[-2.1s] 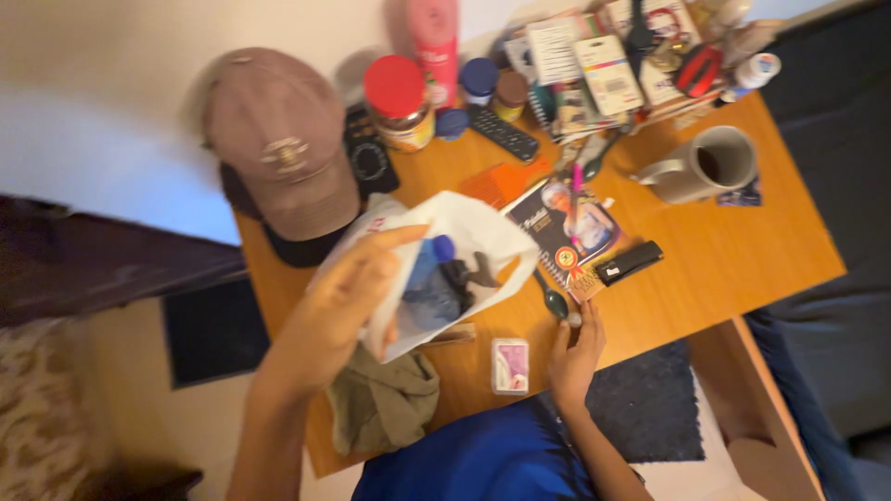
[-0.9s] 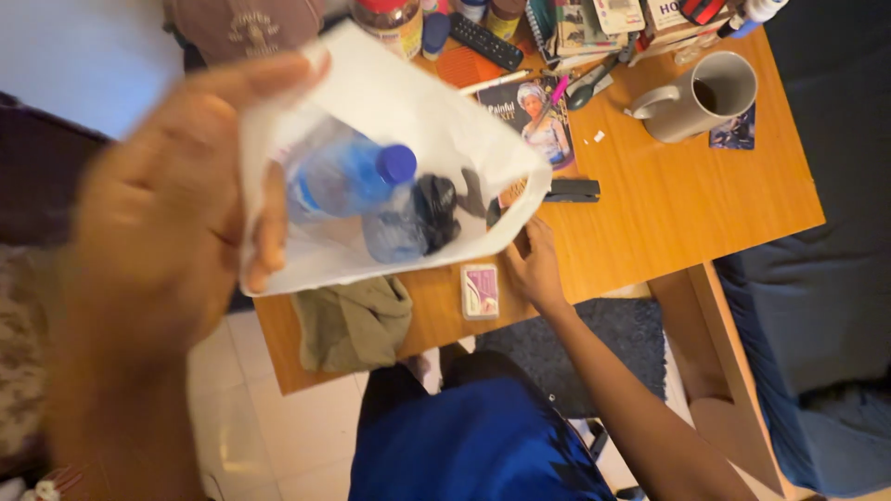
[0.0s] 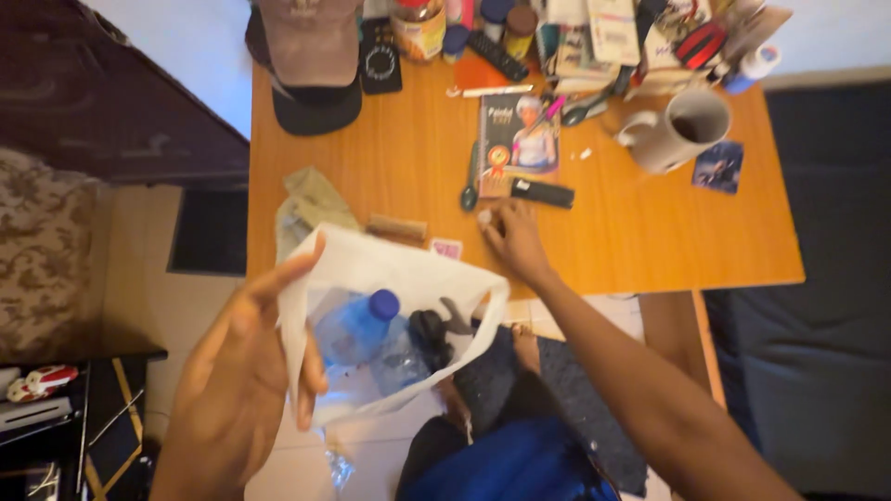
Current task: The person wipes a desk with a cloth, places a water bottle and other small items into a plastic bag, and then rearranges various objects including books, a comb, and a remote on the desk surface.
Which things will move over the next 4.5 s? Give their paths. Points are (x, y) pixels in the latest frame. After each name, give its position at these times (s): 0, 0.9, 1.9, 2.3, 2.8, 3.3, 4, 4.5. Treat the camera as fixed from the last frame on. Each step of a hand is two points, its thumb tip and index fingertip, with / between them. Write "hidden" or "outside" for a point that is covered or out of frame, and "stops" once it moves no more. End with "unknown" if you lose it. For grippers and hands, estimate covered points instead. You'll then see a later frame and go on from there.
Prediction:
white plastic bag with bottles inside: (387, 331) (458, 300) (486, 257) (472, 192) (484, 134) (495, 184) (461, 154) (429, 147)
small crumpled scrap: (484, 218) (492, 231) (527, 226) hidden hidden hidden hidden hidden
left hand: (233, 315)/(306, 265) (385, 231)/(417, 207) (451, 211)/(475, 205) (375, 151)/(424, 147) (402, 78)/(443, 92) (403, 72)/(469, 94) (348, 67)/(445, 79) (293, 27)/(385, 51)
right hand: (484, 227)/(491, 216) (496, 242)/(494, 225) (526, 221)/(514, 214) (540, 222)/(534, 215) (506, 232)/(505, 220) (528, 217)/(526, 215) (446, 200)/(436, 202) (550, 189)/(539, 185)

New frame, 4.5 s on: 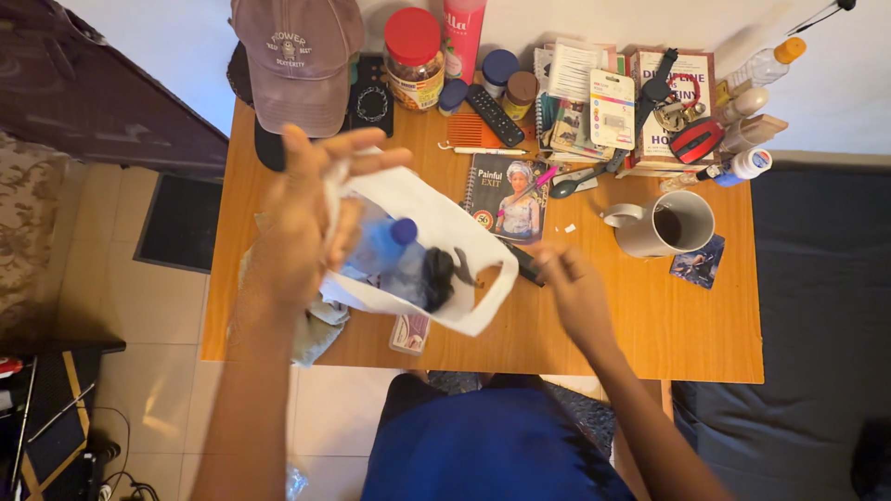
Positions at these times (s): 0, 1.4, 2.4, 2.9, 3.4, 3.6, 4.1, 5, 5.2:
white plastic bag with bottles inside: (411, 250) (404, 240) (410, 246) (409, 226) (427, 244) (424, 254) (411, 243) (438, 262) (437, 262)
left hand: (281, 135)/(379, 144) (284, 135)/(376, 148) (316, 147)/(399, 155) (278, 128)/(371, 135) (358, 177)/(430, 189) (374, 203)/(448, 215) (378, 194)/(450, 202) (351, 181)/(427, 184) (349, 181)/(428, 186)
right hand: (534, 265)/(524, 257) (486, 315)/(476, 291) (458, 256)/(459, 252) (497, 303)/(500, 292) (470, 311)/(468, 298) (473, 300)/(473, 295) (456, 290)/(441, 280) (499, 328)/(505, 322) (491, 325)/(492, 317)

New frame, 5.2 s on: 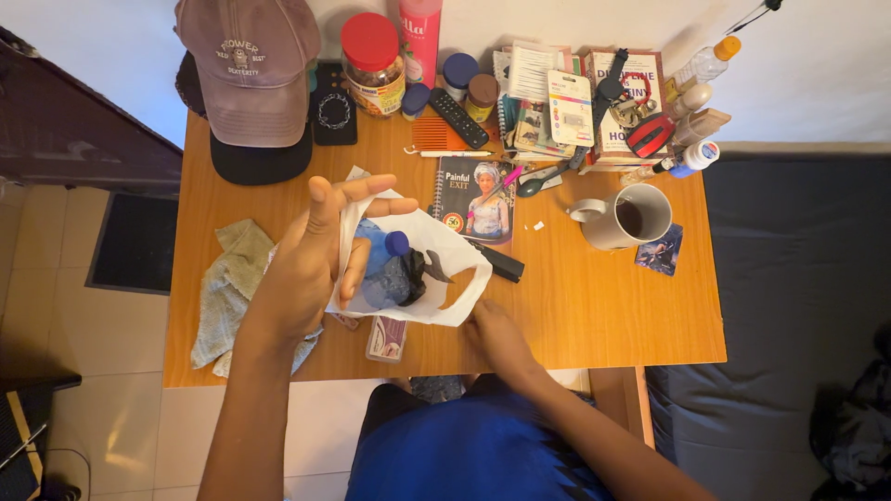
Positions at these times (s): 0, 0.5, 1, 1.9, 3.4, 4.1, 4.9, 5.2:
white plastic bag with bottles inside: (404, 257) (407, 263) (415, 251) (370, 222) (419, 241) (394, 199) (426, 194) (400, 190)
black stapler: (500, 262) (500, 262) (500, 262) (484, 263) (518, 248) (532, 256) (535, 277) (535, 277)
dark blue picture card: (660, 250) (660, 250) (660, 250) (660, 250) (660, 250) (660, 250) (664, 251) (644, 270)
left hand: (308, 183)/(390, 185) (311, 186)/(389, 190) (341, 181)/(405, 186) (206, 124)/(311, 136) (340, 143)/(393, 153) (340, 111)/(342, 91) (389, 157)/(393, 137) (392, 163)/(393, 135)
right hand: (469, 323)/(469, 315) (490, 308)/(495, 304) (412, 293)/(386, 282) (489, 274)/(495, 268) (507, 256)/(497, 278) (521, 262)/(506, 266) (656, 252)/(698, 258) (639, 269)/(640, 270)

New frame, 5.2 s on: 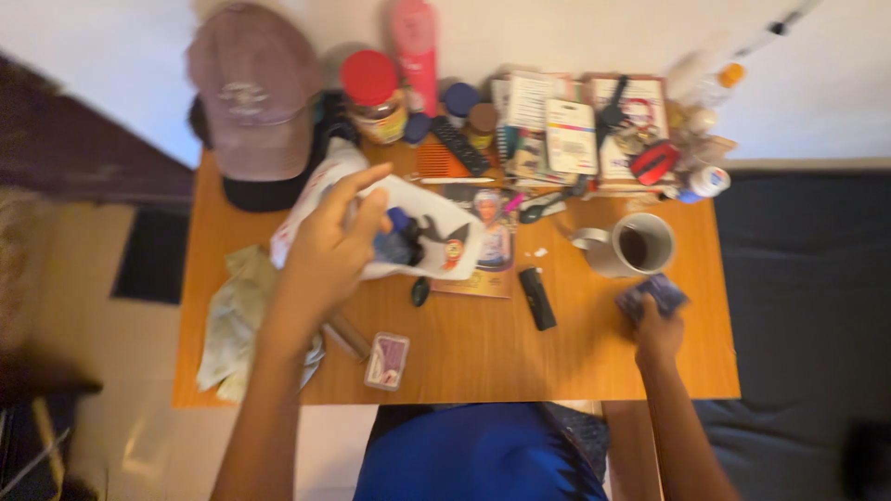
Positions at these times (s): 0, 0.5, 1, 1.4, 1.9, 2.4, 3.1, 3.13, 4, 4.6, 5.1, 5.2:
white plastic bag with bottles inside: (390, 225) (373, 234) (336, 232) (340, 231) (362, 226) (357, 229) (359, 238) stops
dark blue picture card: (651, 298) (479, 286) (451, 307) stops
small white paper piece: (540, 252) (540, 252) (532, 254) (517, 253) (494, 253) (465, 252) hidden hidden hidden hidden hidden hidden
left hand: (381, 201)/(386, 171) (339, 205)/(319, 134) (361, 217)/(349, 150) (441, 235)/(440, 174) (428, 240)/(425, 180) (445, 245)/(445, 191) (447, 246)/(449, 195) stops
right hand: (646, 296)/(648, 296) (475, 286)/(484, 267) (536, 258)/(537, 249) (524, 258)/(529, 250) (519, 264)/(520, 260) (487, 254)/(480, 250) (528, 293)/(530, 286) (530, 293)/(532, 287) (525, 272)/(532, 268) (521, 269)/(525, 268) (533, 269)/(532, 266) (529, 271)/(530, 263)

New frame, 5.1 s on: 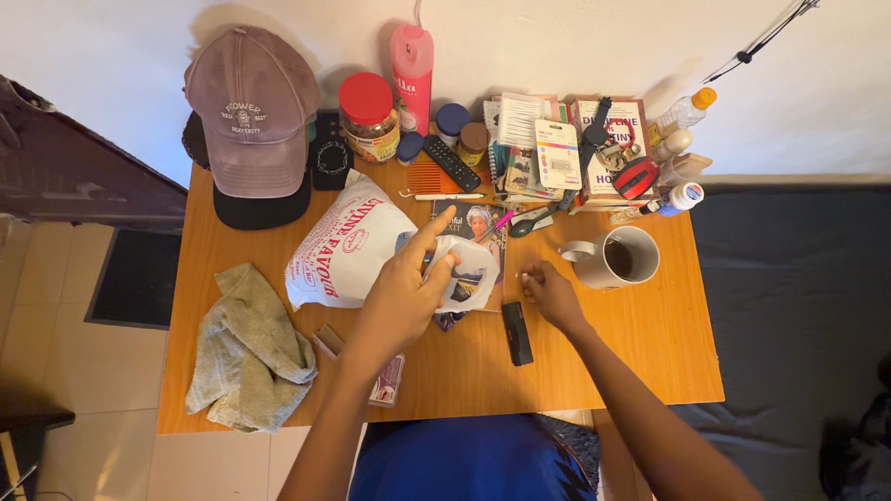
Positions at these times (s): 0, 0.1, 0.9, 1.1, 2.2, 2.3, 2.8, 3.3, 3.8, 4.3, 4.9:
white plastic bag with bottles inside: (362, 250) (362, 251) (362, 255) (361, 254) (363, 255) (360, 257) (400, 258) (394, 277) (387, 264) (407, 279) (388, 258)
dark blue picture card: (448, 319) (448, 319) (448, 319) (448, 319) (448, 319) (448, 319) (463, 308) (518, 274) stops
dark plastic spoon: (418, 312) (418, 312) (418, 312) (418, 312) (418, 312) (418, 312) (418, 312) (482, 279) (467, 303) hidden hidden
left hand: (452, 259)/(451, 209) (454, 259)/(451, 211) (451, 265)/(450, 218) (452, 263)/(448, 216) (441, 267)/(440, 215) (429, 257)/(425, 208) (376, 247)/(368, 201) (363, 253)/(358, 207) (426, 277)/(427, 236) (375, 251)/(374, 203) (441, 294)/(422, 263)
right hand: (525, 278)/(525, 275) (522, 280)/(523, 272) (518, 285)/(522, 282) (518, 284)/(521, 284) (445, 290)/(435, 287) (459, 282)/(450, 275) (424, 317)/(424, 329) (495, 297)/(498, 290) (489, 294)/(489, 290) (499, 284)/(497, 269) (421, 333)/(410, 306)

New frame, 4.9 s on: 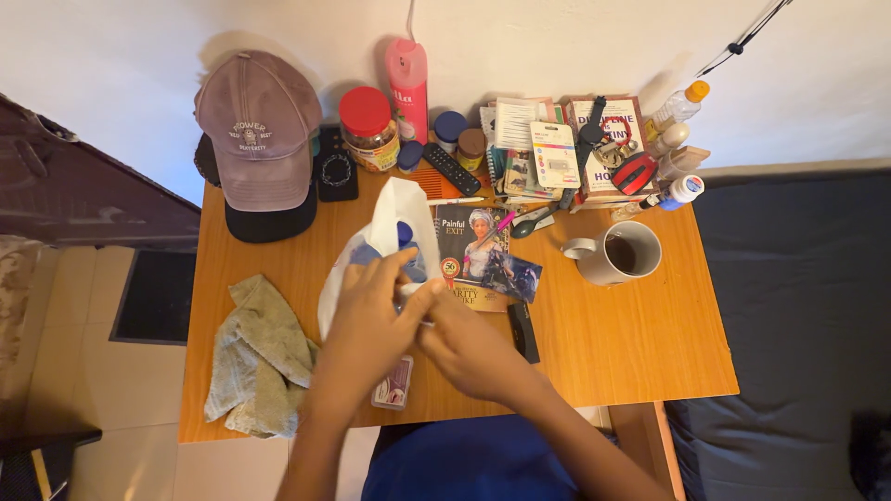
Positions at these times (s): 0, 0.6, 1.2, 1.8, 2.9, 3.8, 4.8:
white plastic bag with bottles inside: (383, 257) (386, 264) (305, 244) (277, 183) (347, 176) (412, 164) (472, 158)
spiral notebook with portrait cover: (472, 257) (472, 257) (464, 259) (472, 271) (477, 290) stops
black remote control: (451, 168) (451, 168) (451, 168) (451, 168) (464, 192) (586, 130) (591, 141)
left hand: (434, 289)/(416, 261) (371, 232)/(379, 225) (302, 261)/(302, 224) (289, 190)/(297, 161) (406, 165)/(408, 138) (476, 146)/(480, 121) (555, 139)/(561, 117)
right hand: (418, 328)/(406, 303) (428, 301)/(440, 245) (432, 252)/(434, 232) (430, 249)/(432, 227) (477, 202)/(467, 211) (595, 151)/(577, 150) (590, 157)/(595, 152)

